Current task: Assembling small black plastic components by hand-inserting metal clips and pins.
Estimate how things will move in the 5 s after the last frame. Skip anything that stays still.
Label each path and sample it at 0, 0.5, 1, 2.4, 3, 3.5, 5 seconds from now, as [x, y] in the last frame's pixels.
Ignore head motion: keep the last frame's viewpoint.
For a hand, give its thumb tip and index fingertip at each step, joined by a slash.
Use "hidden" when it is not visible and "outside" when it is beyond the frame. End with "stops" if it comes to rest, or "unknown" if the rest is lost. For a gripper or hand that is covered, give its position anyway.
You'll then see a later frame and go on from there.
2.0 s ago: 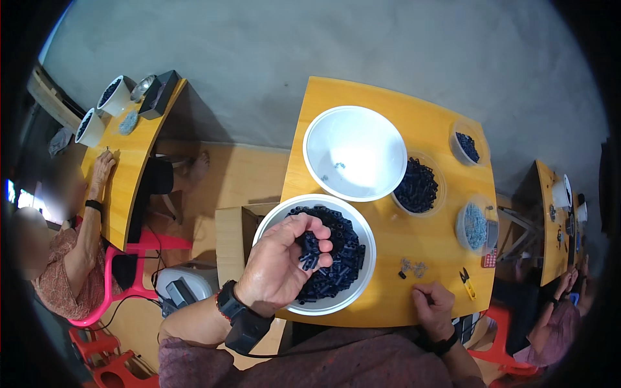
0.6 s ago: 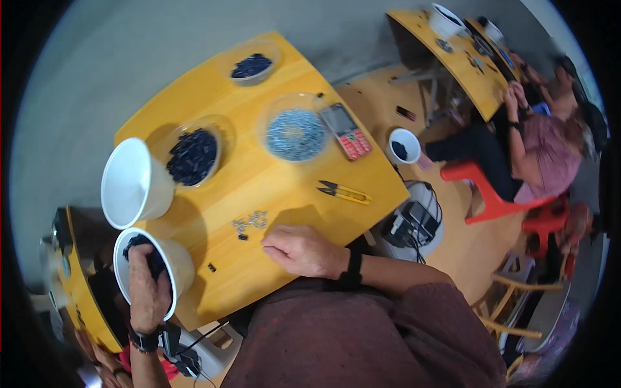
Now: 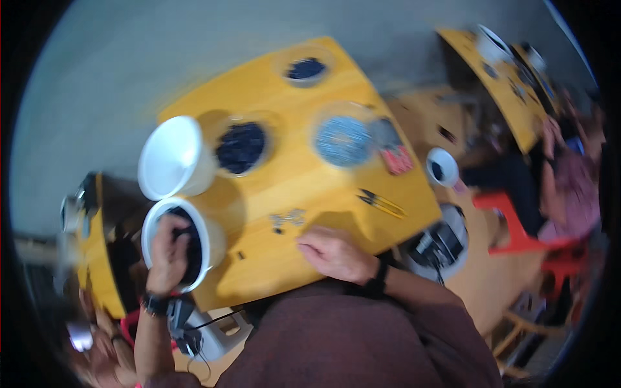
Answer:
handful of black plastic parts: [181, 233] [178, 241] [176, 241] hidden hidden hidden [279, 242]
left hand: [182, 236]/[184, 227] [162, 219]/[180, 216] [167, 217]/[176, 213] [292, 252]/[291, 244] [292, 254]/[293, 242] [293, 257]/[291, 244] [273, 249]/[270, 232]
right hand: [304, 246]/[302, 244] [316, 240]/[314, 238] unknown

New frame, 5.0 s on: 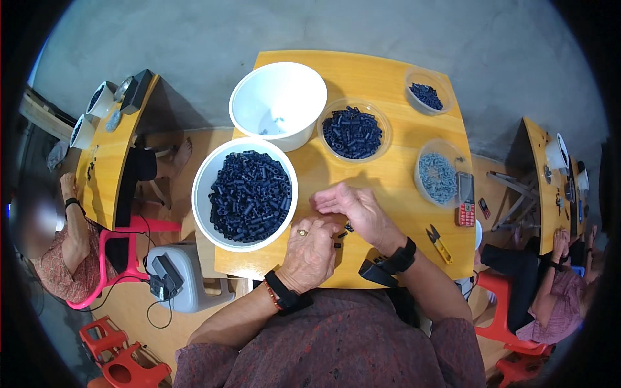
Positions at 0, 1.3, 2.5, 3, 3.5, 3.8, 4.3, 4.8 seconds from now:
handful of black plastic parts: [340, 239] [319, 241] stops
black plastic housing: hidden hidden hidden hidden hidden hidden [342, 239] [328, 271]
left hand: [325, 242]/[336, 226] [318, 264]/[295, 237] [318, 261]/[305, 230] [309, 263]/[301, 238] [309, 264]/[308, 240] [308, 264]/[305, 241] [304, 264]/[300, 250] [325, 277]/[324, 267]
right hand: [343, 182]/[319, 198] [312, 224]/[310, 226] [351, 248]/[342, 237] [337, 236]/[324, 224] [361, 229]/[356, 221] [346, 229]/[345, 221] [348, 243]/[344, 236] [336, 273]/[336, 265]

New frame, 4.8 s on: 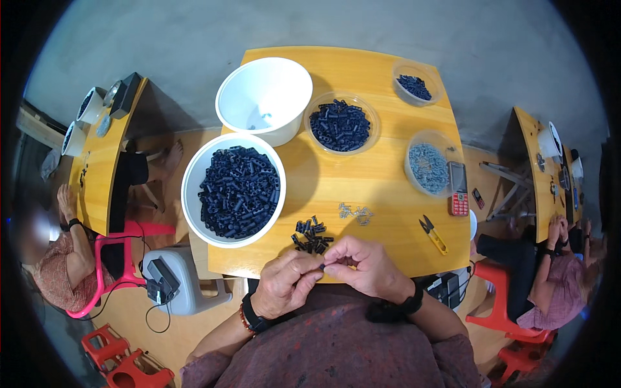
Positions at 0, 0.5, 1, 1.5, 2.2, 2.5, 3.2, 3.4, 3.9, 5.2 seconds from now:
black plastic housing: [321, 266] [319, 270] [310, 255] [310, 251] [319, 255] [319, 260] [298, 261] [296, 255] [294, 256] [316, 250]
left hand: [319, 272]/[317, 262] [317, 273]/[315, 269] [305, 256]/[305, 252] [305, 252]/[305, 246] [316, 259]/[311, 257] [315, 263]/[310, 261] [294, 262]/[296, 254] [289, 259]/[295, 250] [291, 257]/[294, 252] [311, 252]/[313, 249]
right hand: [329, 268]/[329, 259] [368, 215]/[367, 209] [361, 218]/[363, 216] [322, 247]/[321, 247] [331, 256]/[325, 250] [328, 262]/[327, 259] [320, 219]/[319, 214] [320, 220]/[322, 218] [321, 217]/[322, 213] [323, 244]/[320, 241]

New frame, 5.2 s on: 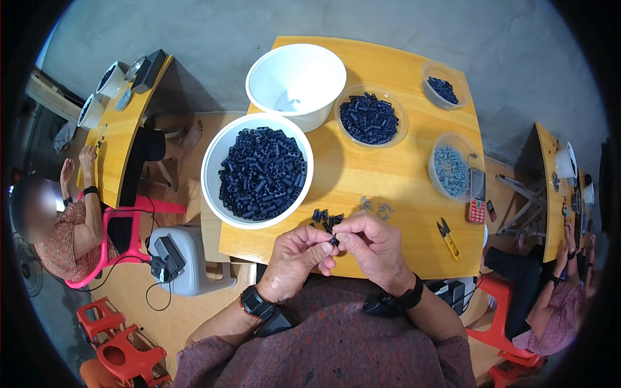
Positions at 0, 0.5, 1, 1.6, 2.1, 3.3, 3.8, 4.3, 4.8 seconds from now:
black plastic housing: hidden hidden hidden hidden hidden [358, 241] [338, 260] [322, 252] [334, 251]
left hand: [328, 243]/[330, 240] [330, 244]/[331, 241] [328, 240]/[332, 237] [331, 263]/[335, 265] [329, 266]/[333, 269] [222, 256]/[214, 255] [337, 266]/[334, 259] [324, 257]/[321, 250] [334, 257]/[335, 247]
right hand: [341, 236]/[339, 232] [338, 237]/[335, 234] [344, 245]/[341, 220] [333, 274]/[339, 262] [330, 280]/[332, 267] [363, 246]/[363, 242] [344, 266]/[345, 260] [374, 215]/[380, 213] [367, 240]/[370, 235]

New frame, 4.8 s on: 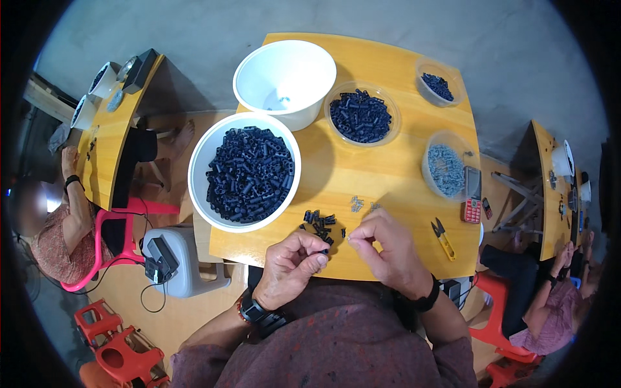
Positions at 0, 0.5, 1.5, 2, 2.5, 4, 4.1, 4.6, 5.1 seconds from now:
left hand: [324, 258]/[326, 249] [327, 260]/[329, 254] [327, 264]/[328, 262] [317, 257]/[317, 254] [314, 253]/[316, 251] [328, 249]/[329, 249] [328, 250]/[329, 249] [324, 250]/[329, 247] [322, 259]/[327, 260]
right hand: [357, 241]/[361, 237] [348, 259]/[343, 251] [343, 268]/[340, 264] [358, 233]/[358, 228] [357, 241]/[358, 239] [339, 248]/[339, 243] [339, 249]/[338, 245] [336, 264]/[334, 242] [325, 272]/[332, 256]

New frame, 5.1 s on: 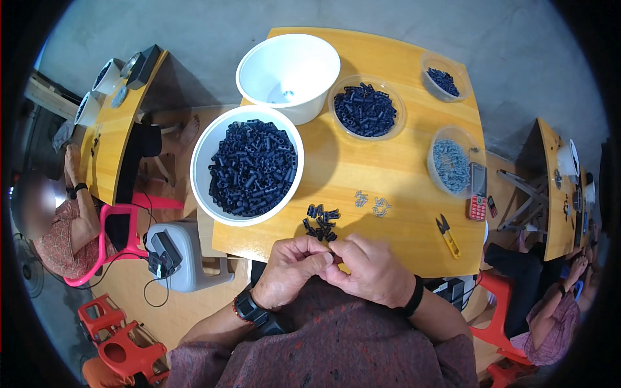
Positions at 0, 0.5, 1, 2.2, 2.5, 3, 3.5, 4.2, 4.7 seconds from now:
black plastic housing: hidden hidden hidden [346, 255] [335, 248] [323, 259] [325, 251] [333, 247] [336, 248]
left hand: [326, 255]/[331, 256] [325, 266]/[327, 268] [197, 237]/[194, 239] [340, 259]/[343, 249] [334, 253]/[335, 244] [321, 260]/[316, 252] [319, 253]/[317, 246] [328, 247]/[330, 243] [331, 249]/[330, 245]
right hand: [328, 268]/[336, 251] [329, 277]/[329, 259] [335, 247]/[343, 234] [347, 261]/[354, 250] [368, 247]/[373, 237] [388, 226]/[387, 220] [383, 236]/[383, 230] [348, 246]/[345, 242] [345, 247]/[344, 242]

